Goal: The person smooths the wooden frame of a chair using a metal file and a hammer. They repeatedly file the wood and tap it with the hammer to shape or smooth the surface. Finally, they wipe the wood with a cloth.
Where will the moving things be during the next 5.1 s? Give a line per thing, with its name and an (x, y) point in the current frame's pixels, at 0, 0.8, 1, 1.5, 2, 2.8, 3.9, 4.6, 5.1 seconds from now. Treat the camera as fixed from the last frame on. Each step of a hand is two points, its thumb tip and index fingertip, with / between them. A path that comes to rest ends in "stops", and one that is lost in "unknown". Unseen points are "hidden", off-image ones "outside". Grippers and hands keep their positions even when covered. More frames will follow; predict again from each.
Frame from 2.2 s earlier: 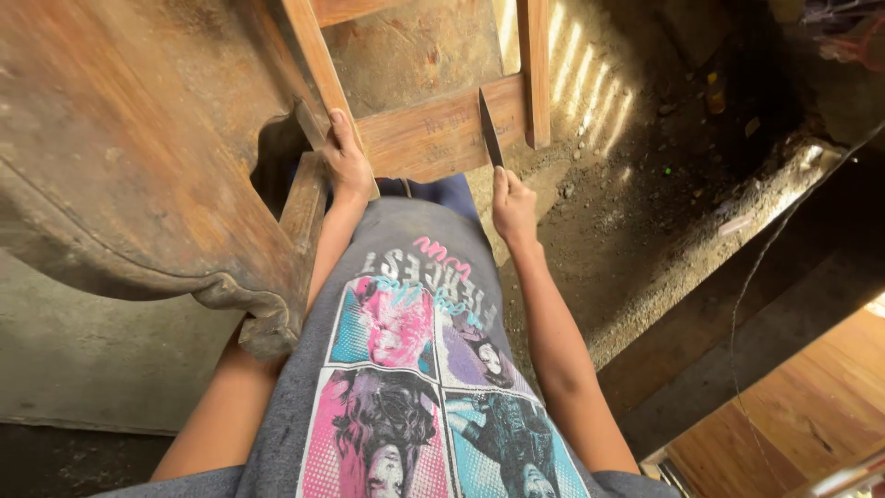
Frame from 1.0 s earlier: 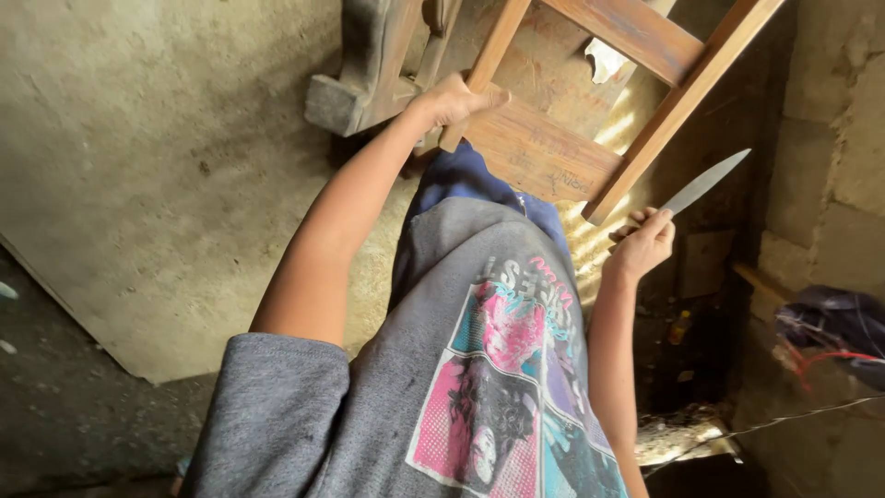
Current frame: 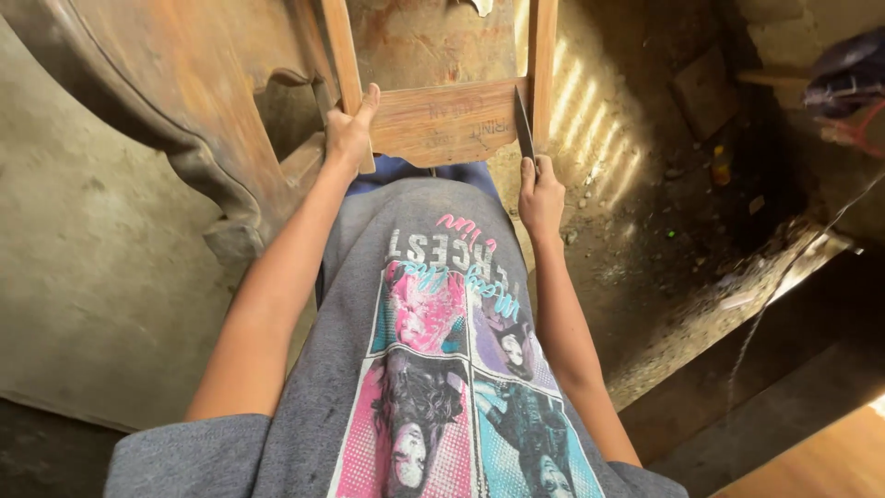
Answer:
knife with a pale wooden handle: (527, 145) (511, 141) (511, 140) (520, 134) (504, 145) (504, 161) (522, 140) (513, 146) (527, 163)
left hand: (379, 88)/(375, 115) (393, 89)/(378, 106) (393, 84)/(377, 102) (395, 92)/(379, 108) (398, 91)/(375, 101) (406, 107)/(382, 123) (408, 108)/(381, 118) (409, 117)/(380, 120) (404, 118)/(373, 120)
right hand: (528, 161)/(527, 172) (507, 149)/(512, 170) (500, 147)/(498, 169) (500, 145)/(498, 165) (495, 146)/(497, 168) (497, 156)/(499, 166) (508, 163)/(507, 157) (508, 165)/(507, 165) (526, 168)/(520, 167)

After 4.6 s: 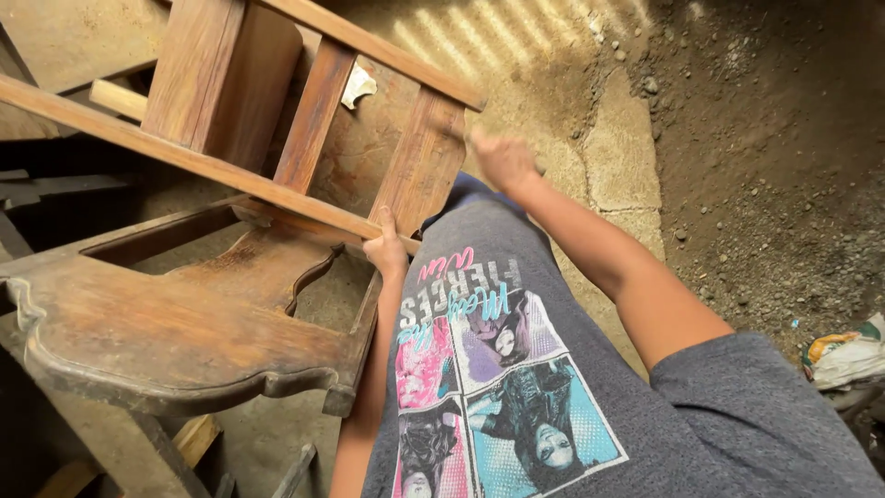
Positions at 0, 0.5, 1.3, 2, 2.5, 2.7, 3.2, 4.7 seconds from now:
knife with a pale wooden handle: (467, 136) (483, 135) (517, 135) (527, 129) (524, 126) (517, 127) (517, 133) hidden
left hand: (392, 209)/(390, 228) (392, 213)/(387, 233) (393, 211)/(392, 232) (387, 215)/(393, 241) (384, 214)/(392, 243) (384, 214)/(391, 237) (385, 213)/(393, 241) (357, 269)/(386, 263)
right hand: (480, 149)/(480, 150) (485, 138)/(484, 142) (474, 126)/(483, 124) (466, 125)/(486, 136) (467, 119)/(482, 131) (455, 130)/(474, 137) (462, 133)/(479, 141) (481, 76)/(496, 76)

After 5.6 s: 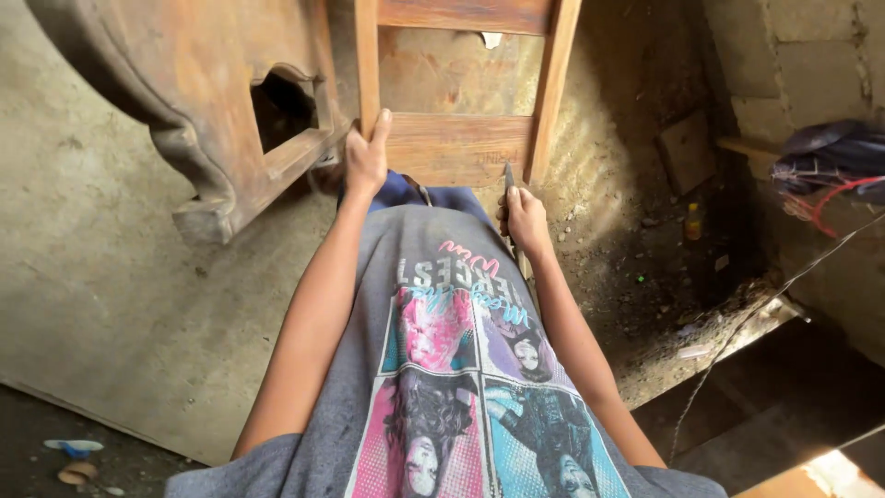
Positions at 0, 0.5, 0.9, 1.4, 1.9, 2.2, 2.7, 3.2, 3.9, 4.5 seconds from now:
knife with a pale wooden handle: (512, 208) (511, 227) (515, 230) (496, 226) (506, 224) (512, 232) (569, 169) (435, 90) (434, 74) (434, 74)
whitish piece of sanding cloth: (491, 39) (491, 39) (491, 39) (491, 39) (491, 39) (491, 39) (491, 39) (491, 39) (649, 84) (521, 179)
left hand: (385, 110)/(377, 125) (405, 123)/(383, 137) (405, 123)/(386, 134) (403, 124)/(383, 135) (399, 125)/(380, 138) (405, 117)/(389, 131) (391, 139)/(378, 152) (382, 157)/(370, 172) (390, 128)/(388, 143) (400, 116)/(388, 136)
right hand: (514, 186)/(501, 201) (496, 185)/(499, 205) (501, 180)/(502, 199) (488, 180)/(488, 192) (502, 185)/(505, 185) (500, 179)/(500, 199) (580, 117)/(570, 129) (448, 33)/(447, 27) (634, 66)/(636, 59) (497, 175)/(503, 161)

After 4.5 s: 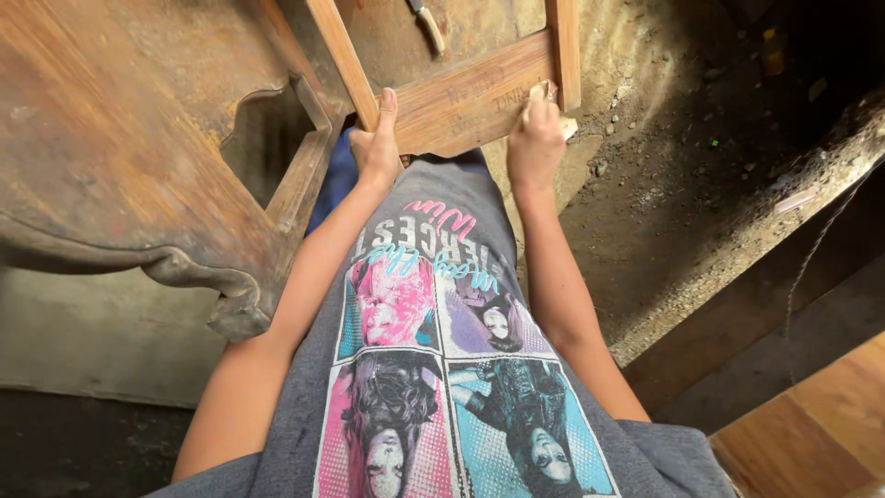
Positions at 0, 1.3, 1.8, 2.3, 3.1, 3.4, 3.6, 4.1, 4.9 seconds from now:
whitish piece of sanding cloth: (550, 111) (531, 119) (530, 117) (549, 105) (535, 120) (550, 116) (506, 132) (543, 112) (489, 125)
left hand: (391, 95)/(386, 118) (413, 98)/(413, 139) (418, 99)/(411, 118) (421, 103)/(404, 125) (423, 103)/(417, 126) (425, 106)/(419, 137) (424, 105)/(417, 135) (450, 115)/(419, 140) (443, 110)/(407, 139)
right hand: (521, 117)/(522, 98) (522, 114)/(519, 108) (527, 118)/(532, 90) (523, 110)/(532, 92) (533, 125)/(525, 109) (542, 120)/(542, 102) (503, 134)/(509, 111) (524, 113)/(530, 103) (484, 128)/(487, 123)

